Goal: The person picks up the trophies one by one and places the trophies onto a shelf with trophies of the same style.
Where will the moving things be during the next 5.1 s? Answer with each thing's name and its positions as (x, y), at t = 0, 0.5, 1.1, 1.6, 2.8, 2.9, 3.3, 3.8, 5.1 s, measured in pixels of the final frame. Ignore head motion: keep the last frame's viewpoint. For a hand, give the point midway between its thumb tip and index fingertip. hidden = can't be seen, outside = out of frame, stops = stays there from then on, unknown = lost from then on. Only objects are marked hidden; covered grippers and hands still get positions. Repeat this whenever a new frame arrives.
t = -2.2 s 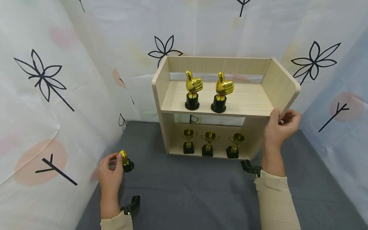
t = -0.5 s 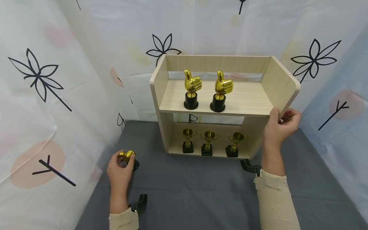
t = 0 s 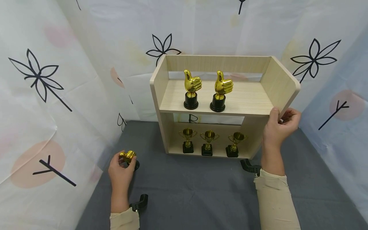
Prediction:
gold thumbs-up trophy with black base: (131, 160) (131, 160) (134, 159) (138, 156) (155, 147) (156, 147) (159, 145) (163, 145) (180, 149)
left hand: (128, 155) (128, 156) (130, 154) (135, 152) (154, 143) (155, 142) (158, 141) (162, 141) (179, 144)

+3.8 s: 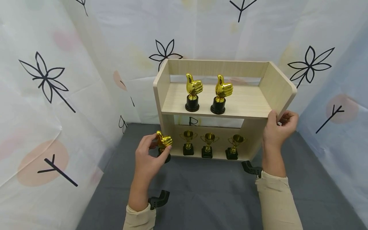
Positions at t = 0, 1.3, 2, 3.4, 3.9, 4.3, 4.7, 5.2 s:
gold thumbs-up trophy with black base: (164, 146) (181, 149) (191, 150) (209, 148) (216, 145) (220, 144) (222, 142) (227, 139)
left hand: (164, 142) (181, 145) (191, 145) (210, 144) (217, 142) (220, 140) (224, 139) (229, 135)

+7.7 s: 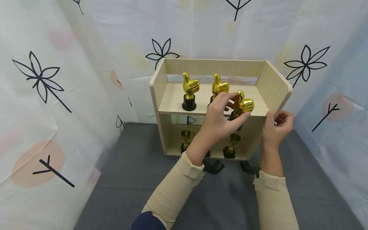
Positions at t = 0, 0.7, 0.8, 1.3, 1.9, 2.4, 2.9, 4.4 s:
gold thumbs-up trophy with black base: (243, 110) (245, 105) (246, 104) (247, 102) (250, 98) (254, 97) stops
left hand: (245, 105) (247, 99) (247, 99) (249, 97) (253, 93) (257, 92) (257, 91) (231, 124)

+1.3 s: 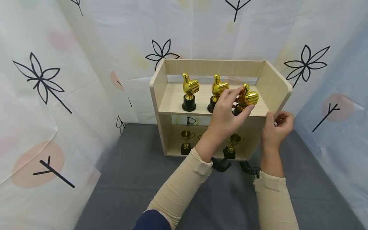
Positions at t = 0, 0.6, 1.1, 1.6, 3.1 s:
gold thumbs-up trophy with black base: (247, 102) (250, 99) (254, 97) stops
left hand: (249, 97) (253, 93) (257, 92) (256, 91) (231, 124)

